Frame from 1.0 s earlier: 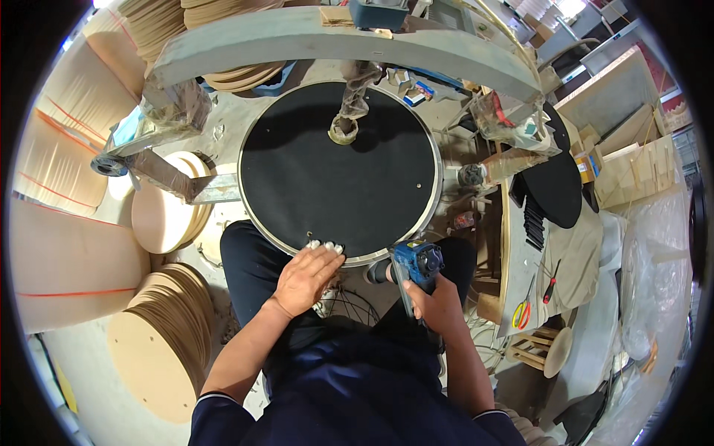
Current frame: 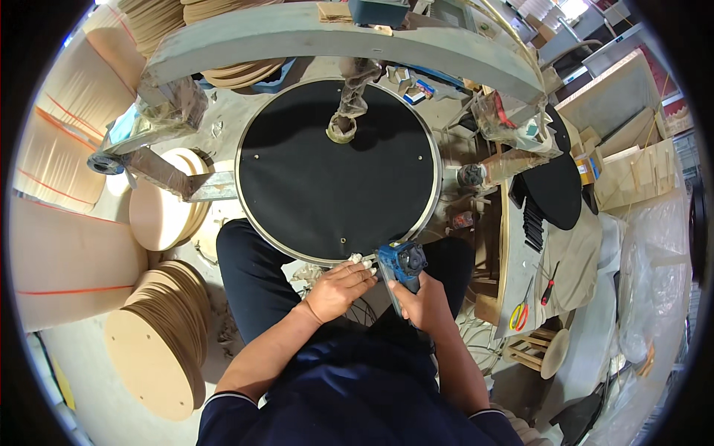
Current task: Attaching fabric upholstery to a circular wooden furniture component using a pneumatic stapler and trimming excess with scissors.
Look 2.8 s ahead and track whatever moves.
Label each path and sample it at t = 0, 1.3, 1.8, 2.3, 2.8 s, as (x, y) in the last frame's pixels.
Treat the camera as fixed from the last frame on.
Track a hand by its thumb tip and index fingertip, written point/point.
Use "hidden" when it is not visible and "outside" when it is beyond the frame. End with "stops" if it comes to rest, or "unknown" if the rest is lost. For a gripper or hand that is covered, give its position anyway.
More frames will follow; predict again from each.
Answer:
blue pneumatic stapler: (400, 271) (413, 280) (415, 285) (412, 279) (434, 261)
left hand: (361, 290)/(373, 279) (328, 261)/(329, 251) (328, 265)/(340, 249) (333, 272)/(342, 256) (329, 278)/(342, 258)
right hand: (391, 283)/(402, 288) (402, 297)/(408, 297) (402, 301)/(409, 303) (403, 296)/(408, 298) (422, 272)/(427, 277)

